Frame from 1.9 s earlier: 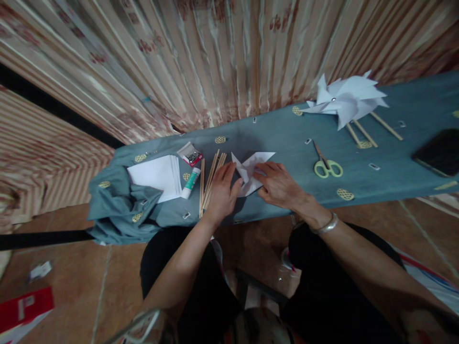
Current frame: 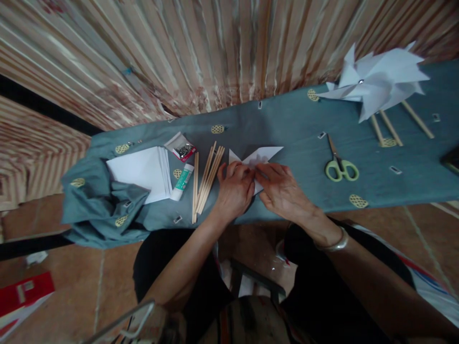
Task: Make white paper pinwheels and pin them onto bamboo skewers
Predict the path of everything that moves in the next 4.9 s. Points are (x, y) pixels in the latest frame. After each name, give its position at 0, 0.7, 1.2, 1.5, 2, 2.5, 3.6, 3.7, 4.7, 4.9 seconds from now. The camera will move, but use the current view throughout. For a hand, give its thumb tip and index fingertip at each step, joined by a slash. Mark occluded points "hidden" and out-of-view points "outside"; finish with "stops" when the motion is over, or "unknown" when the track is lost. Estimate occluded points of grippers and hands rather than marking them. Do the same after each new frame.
white paper pinwheel: (255, 162) (254, 167) (254, 167) (254, 166) (255, 166) (252, 169) (249, 172) stops
left hand: (253, 182)/(257, 174) (251, 185)/(253, 180) (251, 185)/(255, 177) (252, 185)/(255, 178) (253, 184)/(255, 181) (250, 184)/(252, 179) (240, 178)/(227, 152) (237, 173)/(225, 153) unknown

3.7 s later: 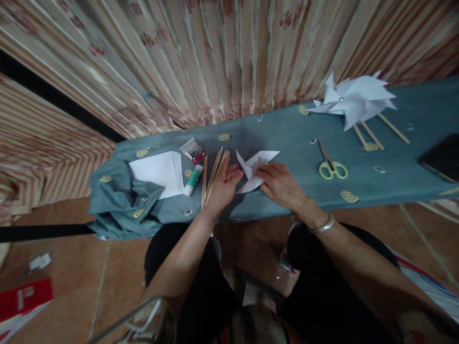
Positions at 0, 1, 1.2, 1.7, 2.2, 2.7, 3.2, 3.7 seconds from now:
white paper pinwheel: (252, 170) (252, 171) (251, 170) (247, 165) (241, 164) (239, 163) (230, 158) (166, 141)
right hand: (261, 183)/(254, 177) (262, 183)/(252, 174) (261, 183)/(251, 171) (248, 194)/(251, 167) (240, 196)/(246, 167) (239, 197)/(244, 166) (237, 191)/(246, 151) (244, 172)/(241, 152)

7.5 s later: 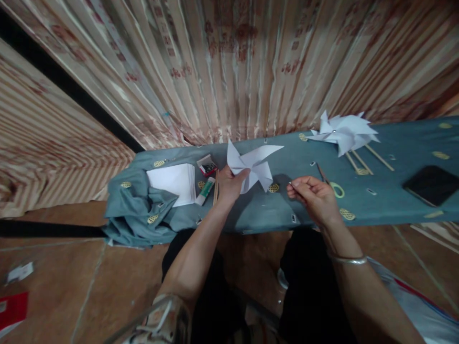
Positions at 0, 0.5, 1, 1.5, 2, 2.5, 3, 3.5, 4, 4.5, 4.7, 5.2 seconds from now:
white paper pinwheel: (250, 167) (264, 178) (266, 182) (267, 182) (267, 183) (265, 183) (266, 183) (266, 183) (270, 187) stops
silver thumbtack: (290, 182) (284, 183) (270, 186) (270, 186) (270, 187) (270, 188) (270, 187) (270, 186) (272, 189) stops
left hand: (249, 170)/(245, 167) (263, 179)/(259, 174) (267, 184)/(264, 181) (273, 186)/(266, 182) (272, 186)/(266, 183) (270, 187)/(265, 183) (274, 188)/(267, 184) (273, 185)/(265, 180) (275, 188)/(268, 182) (276, 190)/(267, 185) stops
right hand: (291, 183)/(292, 185) (285, 190)/(285, 190) (272, 189)/(272, 190) (271, 190)/(273, 190) unknown

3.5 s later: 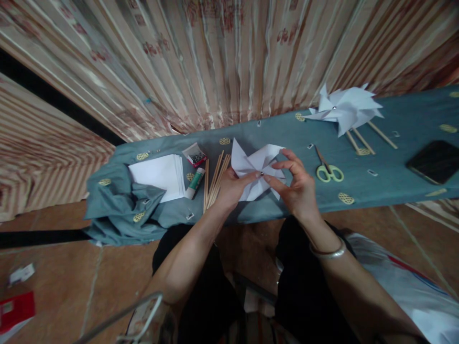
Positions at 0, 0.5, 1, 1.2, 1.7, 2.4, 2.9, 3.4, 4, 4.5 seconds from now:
right hand: (265, 176)/(273, 171) (273, 173)/(266, 175) (264, 181)/(265, 177) (263, 180)/(264, 176) (263, 180)/(265, 177) (262, 180)/(263, 176) stops

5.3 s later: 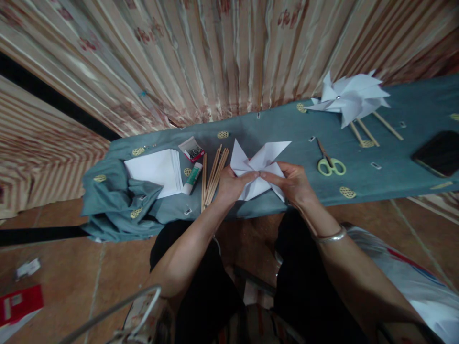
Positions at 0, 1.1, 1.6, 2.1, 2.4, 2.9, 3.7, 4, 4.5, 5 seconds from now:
white paper pinwheel: (259, 172) (258, 171) (258, 172) (257, 175) (257, 174) (263, 171) (275, 173) (273, 175) (269, 178) (268, 182)
silver thumbtack: (260, 174) (258, 173) (258, 174) (258, 177) (258, 176) (264, 172) (277, 175) (275, 176) (272, 180) hidden
bamboo skewer: (218, 176) (218, 176) (218, 176) (218, 176) (218, 176) (218, 176) (222, 162) (225, 160) (228, 166) (230, 174)
left hand: (261, 172)/(252, 165) (260, 172)/(253, 163) (261, 172)/(254, 164) (259, 176)/(253, 165) (257, 176)/(253, 165) (238, 156)/(246, 161) (220, 171)/(222, 171) (223, 171)/(224, 169) (224, 171)/(228, 171) (241, 172)/(242, 168)
right hand: (259, 174)/(260, 173) (258, 174)/(260, 173) (258, 175)/(261, 175) (258, 177)/(260, 177) (258, 178)/(261, 177) (265, 173)/(266, 170) (278, 177)/(280, 173) (276, 178)/(278, 176) (273, 182)/(276, 182) (279, 188)/(274, 186)

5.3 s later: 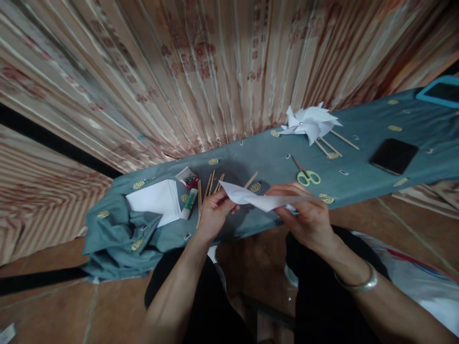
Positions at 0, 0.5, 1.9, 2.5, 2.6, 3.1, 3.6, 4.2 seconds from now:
white paper pinwheel: (261, 200) (269, 204) (269, 210) (269, 210) (269, 210) (269, 210) (269, 210) (267, 207)
bamboo skewer: (240, 191) (259, 195) (267, 197) (267, 197) (267, 198) (267, 198) (267, 197) (271, 196)
left hand: (242, 199)/(240, 197) (252, 211)/(250, 205) (253, 214)/(251, 211) stops
right hand: (273, 204)/(265, 205) (281, 202)/(274, 198) (284, 205)/(272, 202) (285, 207)/(273, 203) (285, 206)/(273, 202) (286, 206)/(274, 203) (286, 206)/(273, 201) (281, 204)/(274, 205)

